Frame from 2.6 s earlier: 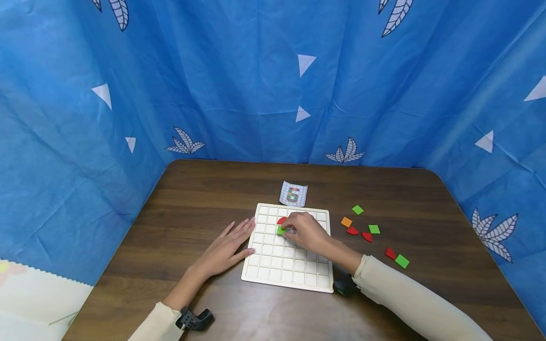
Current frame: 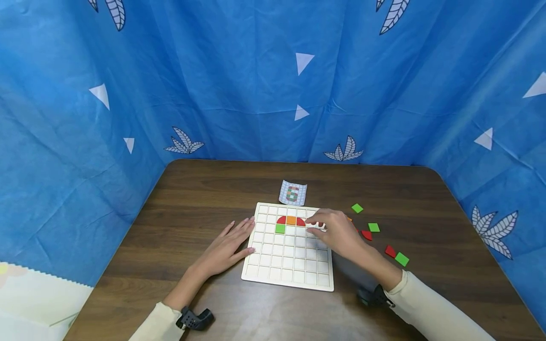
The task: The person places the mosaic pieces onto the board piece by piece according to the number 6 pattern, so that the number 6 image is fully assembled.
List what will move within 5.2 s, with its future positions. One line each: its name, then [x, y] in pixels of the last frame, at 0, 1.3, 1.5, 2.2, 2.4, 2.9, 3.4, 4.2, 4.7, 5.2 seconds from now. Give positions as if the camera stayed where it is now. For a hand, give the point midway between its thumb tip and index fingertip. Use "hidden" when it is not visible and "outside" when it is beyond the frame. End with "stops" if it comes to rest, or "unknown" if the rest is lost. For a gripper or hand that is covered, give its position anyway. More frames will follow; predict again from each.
right hand: [307, 230] [379, 235] [384, 237] [402, 243] [404, 246] [400, 254] [399, 254] [391, 243] [371, 227] [353, 222]

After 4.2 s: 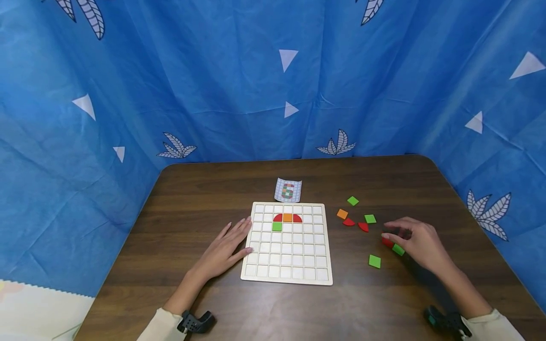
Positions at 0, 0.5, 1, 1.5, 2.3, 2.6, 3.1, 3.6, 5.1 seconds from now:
orange square mosaic tile: [342, 214] [342, 214] [342, 214] [342, 214] [337, 212] [330, 215] [312, 221] [295, 228] [276, 237]
right hand: [387, 234] [366, 220] [348, 215] [346, 218] [341, 216] [333, 218] [314, 225] [296, 231] [277, 240]

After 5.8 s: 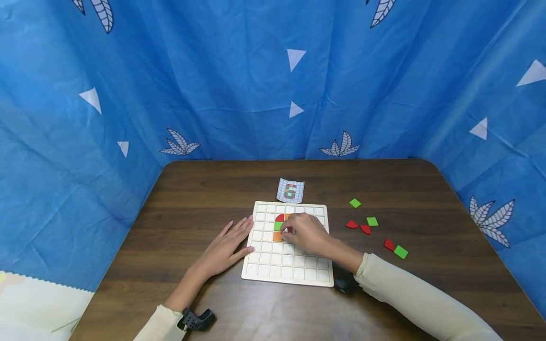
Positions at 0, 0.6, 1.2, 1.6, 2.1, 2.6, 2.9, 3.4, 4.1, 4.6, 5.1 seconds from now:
green square mosaic tile: [372, 222] [372, 222] [372, 222] [372, 222] [372, 222] [373, 221] [373, 221] [372, 220] [363, 219] [348, 222] [330, 227]
right hand: [280, 236] [305, 223] [341, 218] [361, 218] [374, 222] [376, 224] [376, 224] [375, 224] [366, 222] [350, 226] [331, 230]

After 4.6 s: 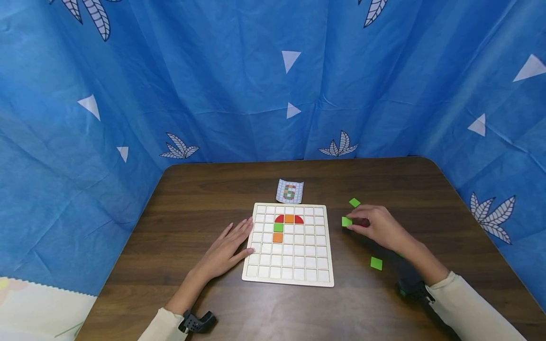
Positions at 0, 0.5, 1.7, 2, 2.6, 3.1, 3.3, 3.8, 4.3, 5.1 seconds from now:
green square mosaic tile: [346, 222] [329, 227] [290, 238] stops
right hand: [349, 226] [329, 230] [290, 242] [288, 242] [288, 243] [301, 236] [312, 233] [340, 226] [365, 225] [365, 231]

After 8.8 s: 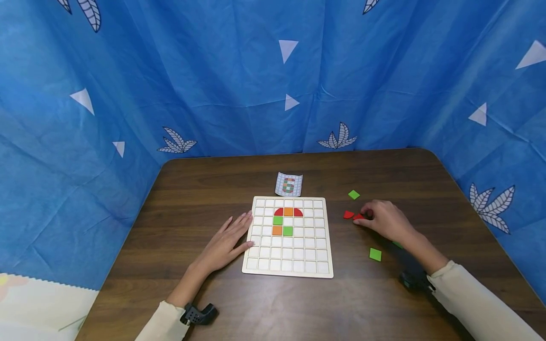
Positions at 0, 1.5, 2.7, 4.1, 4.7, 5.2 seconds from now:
red quarter-circle mosaic tile: [358, 217] [361, 216] [332, 222] [300, 231] stops
right hand: [360, 220] [361, 222] [330, 228] [297, 236] stops

